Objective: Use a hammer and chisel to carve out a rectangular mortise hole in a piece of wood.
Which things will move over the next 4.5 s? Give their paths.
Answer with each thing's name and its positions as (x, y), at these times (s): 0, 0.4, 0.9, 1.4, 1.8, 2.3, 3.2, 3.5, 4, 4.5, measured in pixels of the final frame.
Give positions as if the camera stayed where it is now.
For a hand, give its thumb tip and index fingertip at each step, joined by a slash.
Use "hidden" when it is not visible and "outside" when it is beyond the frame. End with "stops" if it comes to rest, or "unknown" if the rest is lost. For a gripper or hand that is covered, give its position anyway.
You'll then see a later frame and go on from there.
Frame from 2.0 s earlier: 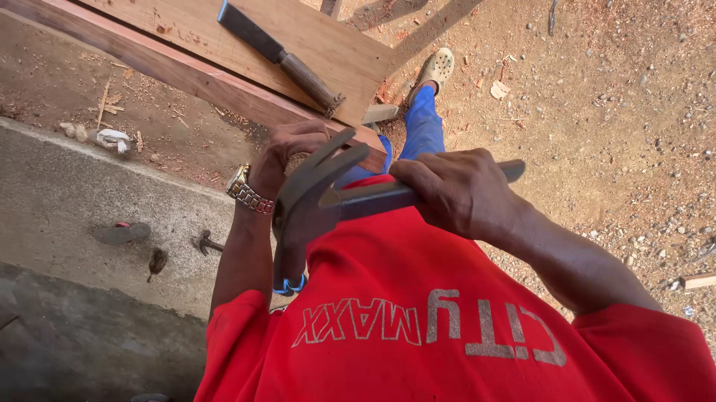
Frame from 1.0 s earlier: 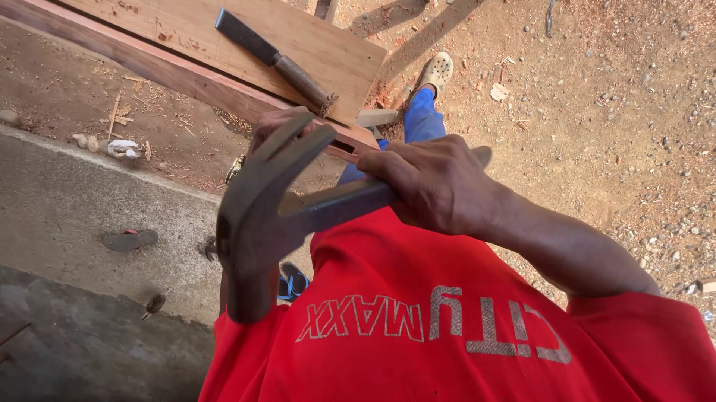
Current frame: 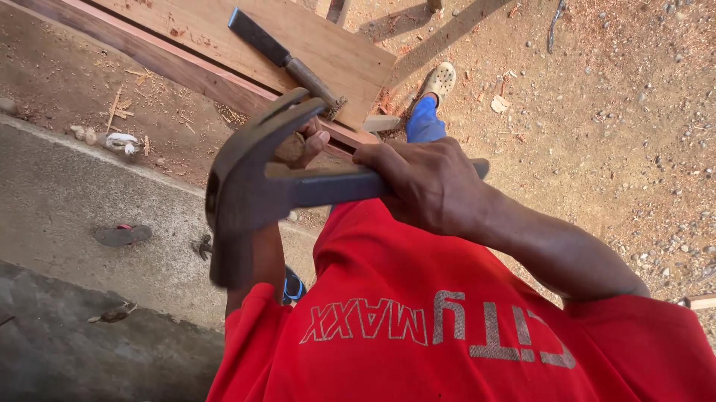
black claw hammer: (319, 188) (344, 157) (331, 169) (331, 185) (344, 175) (348, 163) (342, 161) (330, 179) (349, 164) (363, 157)
narrow chisel with dark handle: (291, 147) (292, 145) (292, 143) hidden hidden hidden hidden (292, 151) (284, 137) (274, 119)
left hand: (323, 134)/(318, 105) (330, 135)/(308, 142) (330, 142)/(313, 131) (327, 135)/(321, 117) (331, 141)/(326, 114) (286, 131)/(299, 126) (323, 134)/(310, 149) (287, 119)/(305, 134) (330, 136)/(314, 150) (307, 123)/(294, 101)
right hand: (379, 184)/(366, 157) (387, 158)/(374, 141) (378, 168)/(370, 150) (378, 177)/(369, 160) (383, 173)/(377, 157) (388, 168)/(379, 147) (379, 161)/(380, 152) (375, 176)/(364, 157) (388, 165)/(380, 154) (401, 166)/(391, 142)

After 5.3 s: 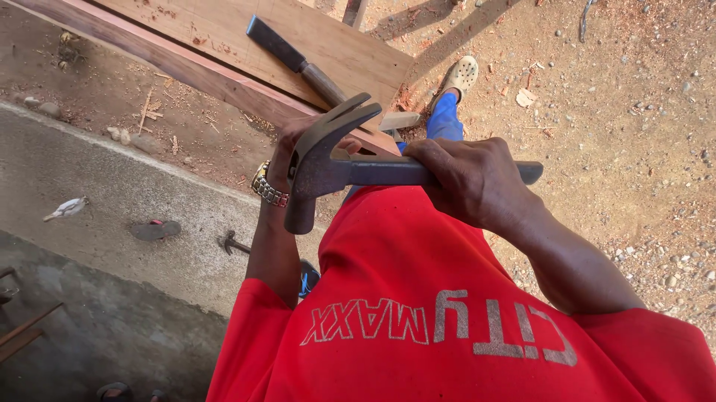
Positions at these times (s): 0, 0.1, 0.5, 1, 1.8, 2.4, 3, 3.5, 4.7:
black claw hammer: (383, 171) (381, 176) (380, 166) (375, 165) (369, 160) (362, 153) (353, 169) (355, 172) (360, 142)
left hand: (339, 140)/(337, 126) (342, 143)/(340, 130) (346, 148)/(344, 142) (351, 140)/(340, 143) (346, 139)/(333, 137) (339, 129)/(326, 136) (334, 122)/(325, 120) (334, 113)/(323, 109) (279, 103)/(279, 115)
right hand: (419, 179)/(410, 153) (420, 184)/(409, 159) (420, 171)/(413, 152) (415, 172)/(407, 151) (406, 167)/(403, 155) (400, 160)/(400, 150) (391, 172)/(385, 157) (389, 177)/(383, 157) (393, 164)/(397, 148)

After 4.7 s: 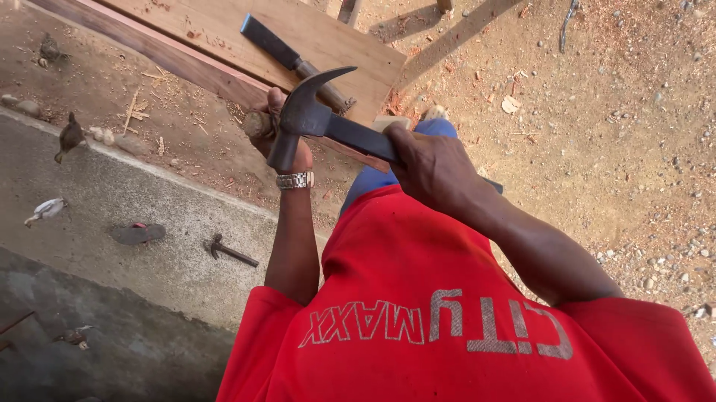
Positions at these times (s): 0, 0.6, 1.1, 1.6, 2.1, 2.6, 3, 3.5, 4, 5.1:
black claw hammer: (360, 137) (388, 150) (410, 143) (414, 147) (424, 142) (456, 141) (436, 142) (371, 155) (378, 151) (514, 156)
narrow chisel with dark handle: (258, 124) (292, 132) (271, 134) (259, 130) (298, 129) (309, 132) (316, 143) (321, 136) (281, 137) (267, 22)
left hand: (279, 101)/(279, 113) (314, 113)/(312, 117) (295, 122)/(286, 117) (285, 117)/(267, 110) (322, 125)/(307, 113) (330, 134)/(312, 119) (337, 140)/(324, 125) (325, 146)/(322, 129) (310, 141)/(297, 126) (283, 40)/(317, 10)
right hand: (393, 159)/(397, 143) (410, 169)/(412, 150) (429, 162)/(430, 144) (433, 168)/(434, 150) (439, 158)/(442, 140) (448, 157)/(463, 142) (436, 161)/(447, 140) (403, 164)/(401, 144) (411, 169)/(408, 143) (490, 183)/(505, 180)

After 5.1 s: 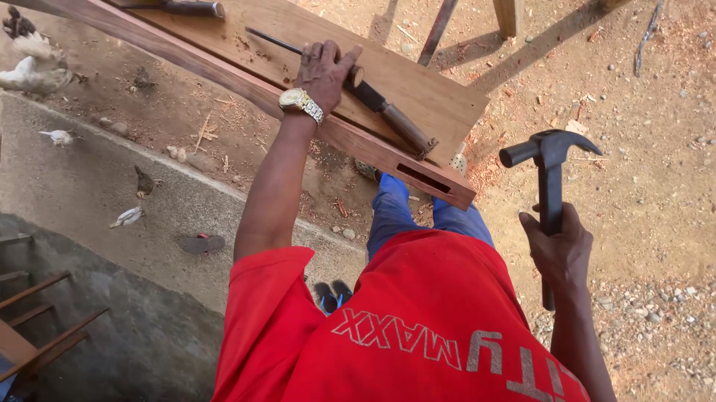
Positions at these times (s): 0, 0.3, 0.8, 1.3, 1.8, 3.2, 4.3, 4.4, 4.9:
black claw hammer: (550, 190) (535, 186) (524, 185) (522, 177) (532, 188) (515, 178) (509, 178) stops
narrow chisel with dark handle: (313, 58) (307, 35) (295, 46) stops
wide chisel with wooden handle: (385, 108) (385, 108) (385, 108) (376, 99) (338, 53) (282, 57) (363, 150) (358, 148) (364, 172)
left hand: (327, 72)/(359, 46) (324, 41)/(345, 25) (346, 87)/(371, 77) (360, 104)/(372, 85) (332, 61)/(335, 35) (286, 103)/(272, 66) (341, 157)/(322, 121) (341, 157)/(320, 127) (357, 168)/(338, 158)
right hand: (522, 216)/(540, 215) (509, 210)/(524, 208) (501, 207)/(519, 203) (500, 201)/(519, 198) (505, 213)/(522, 208) (496, 203)/(517, 203) (494, 202)/(515, 199) stops

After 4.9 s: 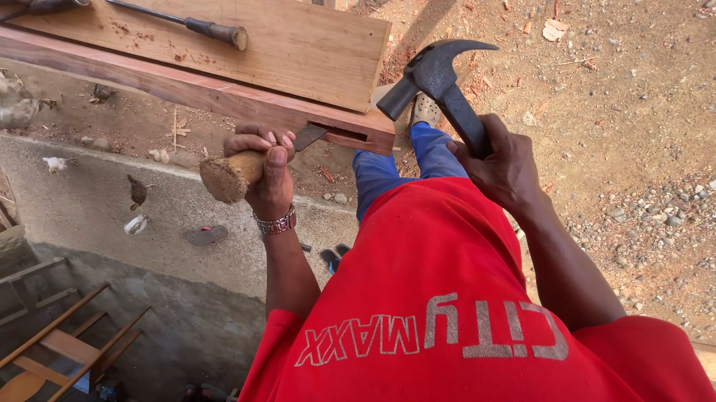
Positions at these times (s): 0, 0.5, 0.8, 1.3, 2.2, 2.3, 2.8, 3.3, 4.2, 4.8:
black claw hammer: (462, 116) (437, 121) (400, 138) (333, 154) (320, 160) (322, 162) (329, 160) (328, 159) (335, 163) (332, 168)
wide chisel with wooden handle: (257, 163) (278, 146) (278, 150) (287, 142) (279, 140) (279, 142) (290, 146) (293, 145) (292, 147) (294, 152)
left hand: (280, 150)/(260, 144) (314, 132)/(296, 131) (312, 130)/(299, 132) (313, 130)/(303, 136) (317, 124)/(300, 128) (316, 128)/(300, 132) (317, 131)/(306, 138) (320, 135)/(311, 141) (326, 133)/(314, 139) (327, 142)/(318, 145)
right hand: (452, 147)/(475, 137) (431, 147)/(450, 129) (406, 159)/(420, 136) (364, 154)/(363, 140) (366, 161)/(356, 142) (370, 162)/(362, 140) (380, 155)/(368, 141) (374, 156)/(365, 138) (376, 159)/(374, 148) (379, 164)/(373, 149)

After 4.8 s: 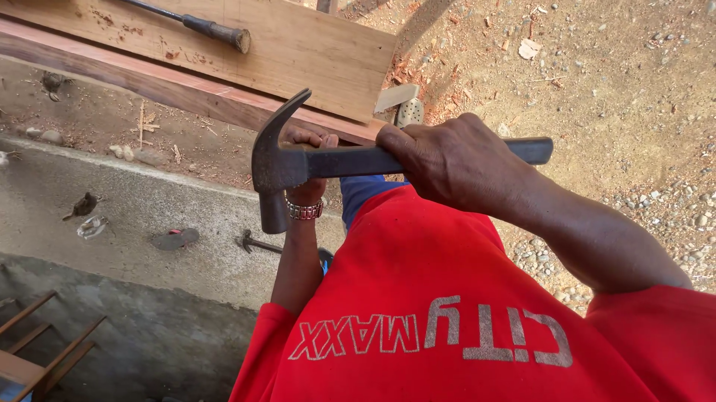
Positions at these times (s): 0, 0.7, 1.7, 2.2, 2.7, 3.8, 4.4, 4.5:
black claw hammer: (354, 161) (362, 177) (375, 167) (373, 171) (369, 170) (362, 163) (356, 167) (363, 165)
wide chisel with wooden handle: (300, 146) (322, 164) (319, 154) (320, 156) (319, 155) (280, 154) (303, 145) (316, 150)
left hand: (334, 138)/(325, 140) (346, 133)/(335, 139) (347, 142)/(337, 148) (344, 144)/(336, 151) (345, 144)/(337, 150) (328, 136)/(318, 139) (338, 131)/(324, 138) (346, 138)/(334, 145)
right hand: (402, 158)/(397, 143) (409, 162)/(409, 151) (406, 158)/(415, 156) (417, 160)/(413, 149) (408, 169)/(397, 150) (401, 160)/(399, 148) stops

